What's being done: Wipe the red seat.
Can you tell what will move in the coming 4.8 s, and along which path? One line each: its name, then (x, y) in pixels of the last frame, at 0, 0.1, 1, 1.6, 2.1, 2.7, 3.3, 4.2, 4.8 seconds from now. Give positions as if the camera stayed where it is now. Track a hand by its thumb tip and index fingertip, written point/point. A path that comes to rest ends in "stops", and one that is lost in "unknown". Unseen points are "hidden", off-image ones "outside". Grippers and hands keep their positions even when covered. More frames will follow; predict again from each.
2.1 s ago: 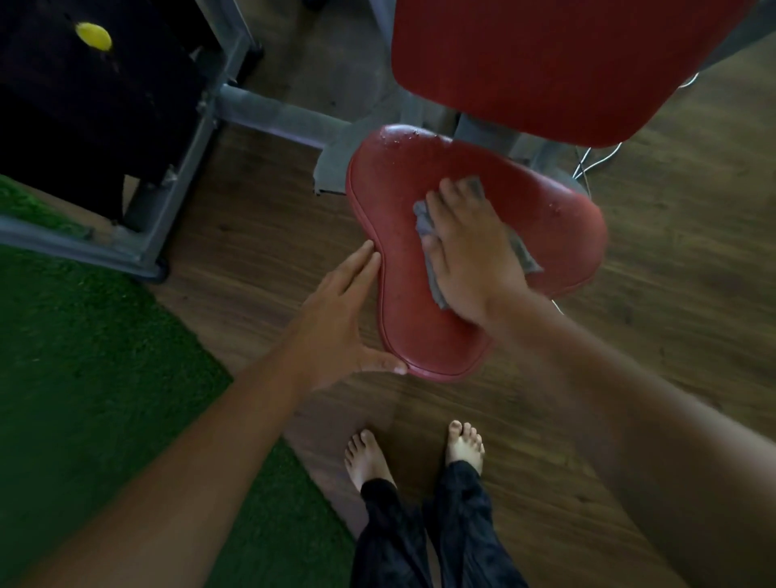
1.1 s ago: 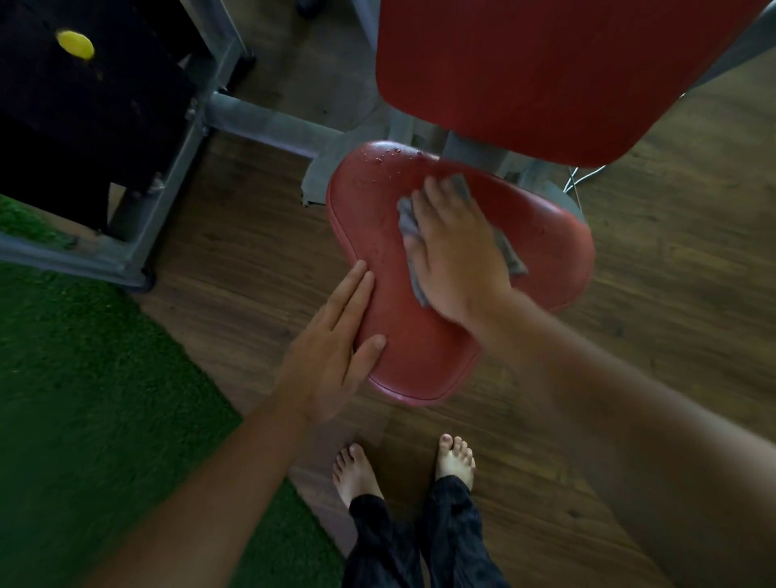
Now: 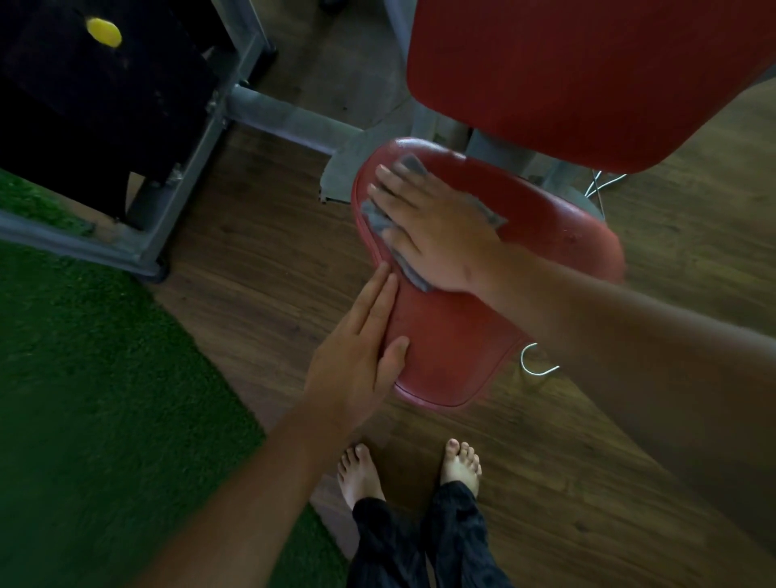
small grey towel: (422, 221) (417, 178) (568, 239) (543, 277) (559, 275) (497, 234) (441, 266) (423, 259) (430, 295)
left hand: (402, 334)/(390, 273) (401, 332)/(388, 272) (448, 337)/(422, 273) (453, 331)/(430, 273) (451, 329)/(428, 274) (429, 315)/(401, 262) (395, 298)/(366, 257) (400, 304)/(378, 263) (399, 397)/(367, 310)
right hand: (383, 207)/(377, 168) (377, 165)/(379, 133) (551, 219)/(568, 193) (506, 269)/(521, 236) (527, 265)/(538, 230) (458, 227)/(473, 186) (406, 281)/(399, 231) (384, 256)/(381, 208) (402, 304)/(397, 255)

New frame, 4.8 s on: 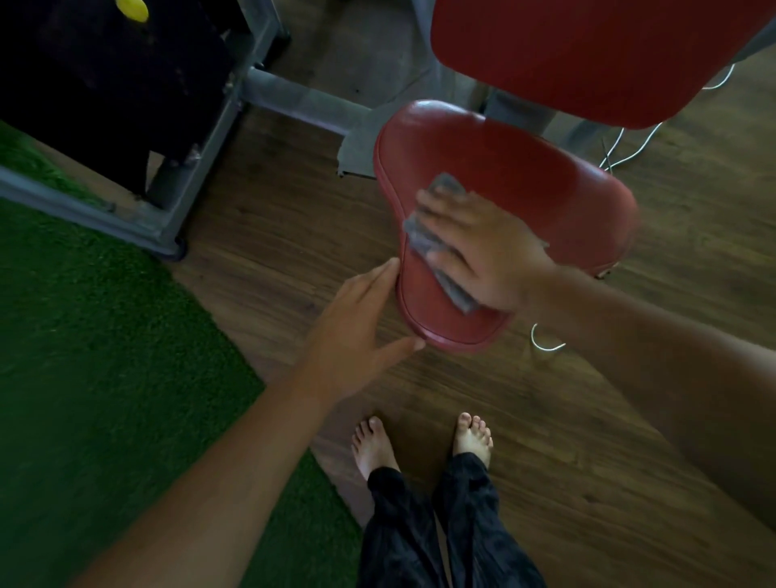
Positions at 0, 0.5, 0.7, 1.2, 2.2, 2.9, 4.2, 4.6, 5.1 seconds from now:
small grey towel: (455, 242) (460, 223) (448, 243) (520, 217) outside hidden hidden outside outside
left hand: (426, 335)/(394, 258) (429, 336)/(398, 259) (428, 335)/(400, 258) (434, 337)/(401, 256) outside outside outside outside outside
right hand: (429, 249)/(422, 207) (418, 217)/(433, 173) (413, 233)/(423, 192) (492, 208)/(515, 176) unknown

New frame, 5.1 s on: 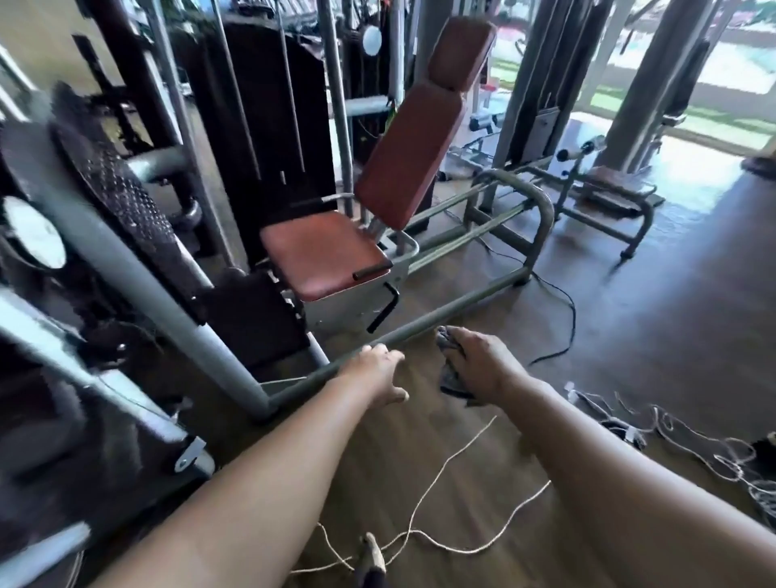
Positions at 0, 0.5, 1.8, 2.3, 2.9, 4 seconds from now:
small grey towel: (452, 366) (362, 249) (320, 244) (326, 240) (334, 253) (361, 253)
left hand: (410, 395)/(401, 355) (335, 278)/(329, 264) (302, 269)/(291, 265) (303, 271)/(291, 266) (301, 256)/(288, 250) (301, 256)/(288, 249)
right hand: (446, 348)/(442, 336) (357, 239)/(355, 235) (309, 244)/(311, 237) (318, 243)/(319, 236) (326, 256)/(322, 249) (357, 259)/(351, 251)

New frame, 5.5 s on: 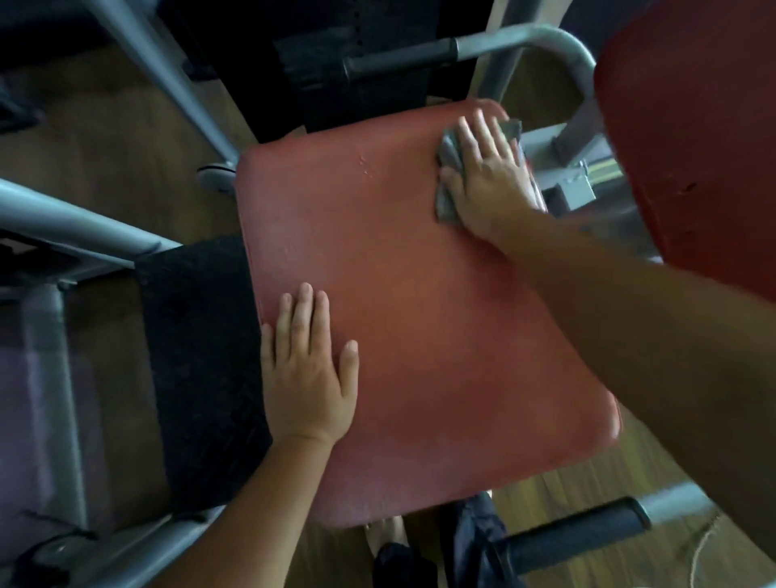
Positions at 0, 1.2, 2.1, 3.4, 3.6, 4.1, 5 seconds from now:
small grey towel: (479, 173) (346, 201) (290, 205) (319, 337) (334, 413) (354, 460) (352, 441)
left hand: (345, 339)/(311, 296) (346, 340)/(315, 297) (263, 350)/(251, 303) (281, 457)/(271, 397) stops
right hand: (443, 166)/(462, 121) (312, 226)/(309, 180) (245, 217)/(249, 169) (283, 353)/(283, 298) (297, 441)/(301, 379) (324, 480)/(325, 418) (320, 434)/(317, 377)

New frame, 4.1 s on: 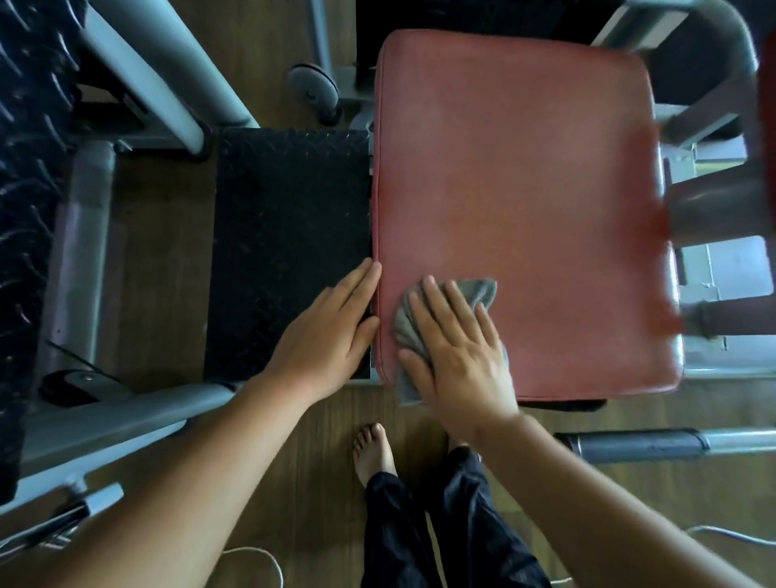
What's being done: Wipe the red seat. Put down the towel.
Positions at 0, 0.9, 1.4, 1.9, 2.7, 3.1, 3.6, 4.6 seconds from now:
small grey towel: (444, 336) (443, 321) (550, 306) (600, 204) (474, 173) (450, 207) (486, 286) outside
left hand: (378, 315)/(374, 261) (378, 315)/(374, 262) (380, 318)/(375, 263) (378, 315)/(377, 261) (380, 313)/(379, 258) (378, 314)/(377, 260) (391, 315)/(379, 250) outside
right hand: (411, 347)/(422, 293) (415, 306)/(423, 255) (518, 297)/(546, 257) (573, 184)/(605, 153) (445, 162)/(449, 116) (421, 233)/(427, 180) (479, 289)/(470, 251) unknown

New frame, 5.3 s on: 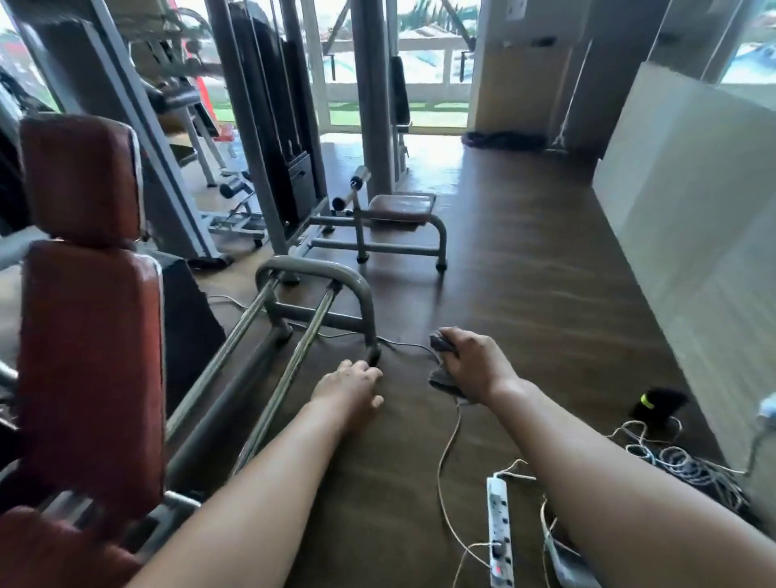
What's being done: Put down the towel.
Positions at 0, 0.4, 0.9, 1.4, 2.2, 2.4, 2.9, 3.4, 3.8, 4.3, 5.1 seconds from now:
small grey towel: (445, 365) (505, 285) (499, 223) (505, 183) (396, 139) (368, 139) (297, 149) (243, 156) (195, 160) (130, 182) (110, 230)
left hand: (386, 392)/(382, 372) (447, 297)/(447, 287) (450, 235)/(450, 230) (462, 194)/(459, 194) (377, 160)/(370, 160) (354, 159)/(347, 161) (290, 169)/(284, 173) (234, 169)/(233, 173) (192, 172)/(186, 177) (128, 173)/(128, 183) (100, 228)/(98, 233)
right hand: (450, 352)/(445, 338) (505, 272)/(499, 262) (502, 214)/(498, 206) (504, 175)/(498, 171) (393, 135)/(388, 134) (366, 134)/(362, 135) (295, 146)/(289, 146) (235, 150)/(231, 151) (184, 155)/(182, 156) (114, 180)/(118, 178) (100, 225)/(98, 237)

